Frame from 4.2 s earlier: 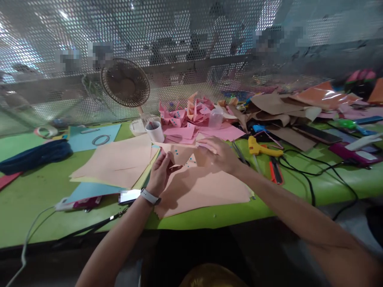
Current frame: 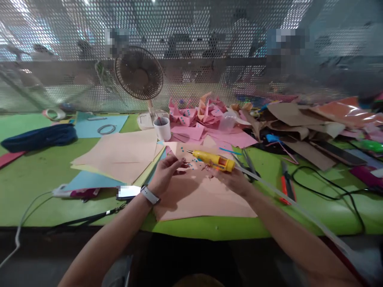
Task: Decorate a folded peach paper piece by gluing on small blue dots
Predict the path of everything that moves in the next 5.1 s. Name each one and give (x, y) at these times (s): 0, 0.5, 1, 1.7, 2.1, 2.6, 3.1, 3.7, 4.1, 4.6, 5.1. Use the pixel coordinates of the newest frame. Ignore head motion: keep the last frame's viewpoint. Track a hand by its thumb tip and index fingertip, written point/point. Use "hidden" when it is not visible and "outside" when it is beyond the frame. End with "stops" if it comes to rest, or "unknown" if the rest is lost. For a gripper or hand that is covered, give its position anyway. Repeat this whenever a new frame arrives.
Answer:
folded peach paper piece: (181, 149) (182, 150) (182, 149) (182, 150) (183, 150) (181, 149) (176, 146) (173, 145) (171, 144) stops
yellow hot glue gun: (214, 160) (212, 163) (212, 164) (210, 165) (209, 167) (235, 153) (285, 149) (273, 159) stops
metal tweezers: (238, 160) (238, 160) (238, 160) (238, 160) (238, 160) (238, 160) (238, 160) (238, 160) (238, 160) (242, 161) (212, 171)
left hand: (185, 159)/(184, 163) (187, 160)/(185, 163) (187, 160)/(186, 163) (187, 161)/(186, 163) (188, 161)/(186, 164) (186, 160)/(184, 164) (181, 155)/(178, 156) (177, 154)/(175, 156) stops
right hand: (206, 170)/(204, 163) (206, 173)/(205, 170) (207, 172)/(206, 171) (205, 174)/(205, 172) (206, 174)/(205, 173) (222, 164)/(222, 163) (274, 156)/(278, 151) (270, 159)/(274, 152) (250, 143)/(251, 145) (248, 159)/(253, 161) (213, 170)/(211, 170)

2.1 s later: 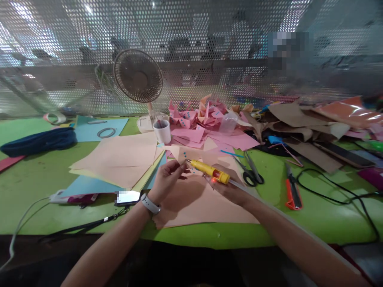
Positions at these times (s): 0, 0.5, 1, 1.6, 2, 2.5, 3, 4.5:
folded peach paper piece: (183, 154) (181, 153) (176, 149) (173, 149) (171, 148) stops
yellow hot glue gun: (211, 171) (237, 158) (288, 151) (276, 163) stops
metal tweezers: (239, 163) (239, 163) (239, 163) (239, 163) (239, 163) (244, 165) (214, 176) (236, 161)
left hand: (188, 165)/(187, 168) (186, 164)/(184, 168) (181, 159)/(179, 160) (177, 158)/(175, 160) (176, 156)/(174, 158) stops
right hand: (207, 179)/(206, 178) (224, 169)/(224, 167) (277, 159)/(282, 154) (274, 162)/(277, 155) (252, 145)/(253, 148) (251, 162)/(256, 164) (214, 175)/(212, 175) (225, 159)/(219, 156)

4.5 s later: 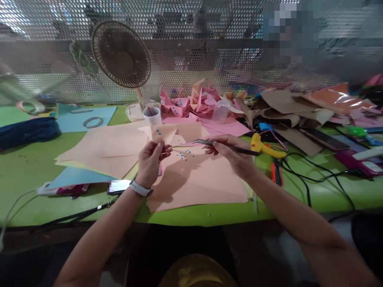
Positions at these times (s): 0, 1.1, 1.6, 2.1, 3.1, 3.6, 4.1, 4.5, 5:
folded peach paper piece: (162, 133) (160, 134) (161, 134) (162, 135) (163, 136) (163, 135) (169, 140) (176, 143) (163, 137)
metal tweezers: (224, 146) (209, 149) (203, 148) (206, 148) (203, 149) (205, 148) (213, 149) (217, 150) (207, 147)
left hand: (164, 142)/(164, 145) (164, 142)/(164, 145) (164, 142)/(163, 146) (166, 143)/(166, 146) (166, 143)/(166, 146) (166, 143)/(165, 147) (174, 148)/(172, 150) (180, 151)/(175, 153) (169, 145)/(163, 148)
right hand: (213, 144)/(209, 142) (198, 152)/(198, 150) (192, 156)/(194, 158) (195, 150)/(193, 151) (193, 152)/(192, 154) (194, 151)/(193, 152) (199, 151)/(197, 149) (202, 152)/(199, 149) (195, 151)/(194, 150)

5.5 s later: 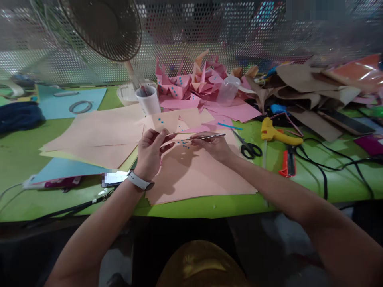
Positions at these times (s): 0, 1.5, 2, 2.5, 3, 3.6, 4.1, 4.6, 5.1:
folded peach paper piece: (162, 123) (161, 122) (161, 122) (162, 122) (164, 122) (163, 124) (177, 133) stops
metal tweezers: (206, 137) (211, 131) (210, 132) (211, 131) (211, 130) (213, 134) (220, 135) stops
left hand: (169, 131)/(163, 135) (167, 130)/(161, 135) (167, 130)/(162, 135) (168, 131)/(163, 134) (168, 131)/(163, 135) (169, 132)/(162, 136) (185, 140)/(180, 145) stops
right hand: (193, 140)/(193, 138) (200, 132)/(199, 133) (199, 134)/(198, 134) (199, 133)/(197, 134) (200, 132)/(198, 133) (201, 137)/(200, 138) (205, 138)/(203, 134) stops

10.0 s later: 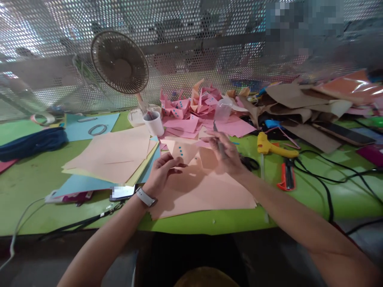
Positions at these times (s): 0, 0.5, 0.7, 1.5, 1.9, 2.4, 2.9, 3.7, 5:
folded peach paper piece: (183, 151) (184, 146) (186, 140) (180, 148) (140, 142) (135, 146) (145, 149) (159, 151) (159, 152)
yellow hot glue gun: (272, 147) (272, 147) (272, 147) (272, 147) (272, 147) (266, 145) (275, 118) (206, 159) (202, 160)
metal tweezers: (218, 140) (215, 145) (221, 143) (201, 147) (223, 145) (231, 151) stops
small blue dot: (181, 155) (182, 150) (183, 145) (147, 146) (130, 147) (125, 152) (133, 152) (147, 154) (149, 155)
left hand: (181, 158)/(180, 160) (165, 147)/(174, 153) (169, 150)/(175, 151) (179, 156)/(181, 157) (160, 144)/(158, 146) (158, 145)/(151, 151) (163, 149)/(162, 146) (177, 156)/(176, 151) (178, 157)/(178, 152)
right hand: (209, 143)/(205, 135) (203, 147)/(198, 142) (209, 142)/(202, 137) (193, 149)/(184, 137) (230, 144)/(216, 138) (277, 157)/(267, 142) (264, 131)/(268, 127) (200, 167)/(200, 160) (198, 168)/(198, 161)

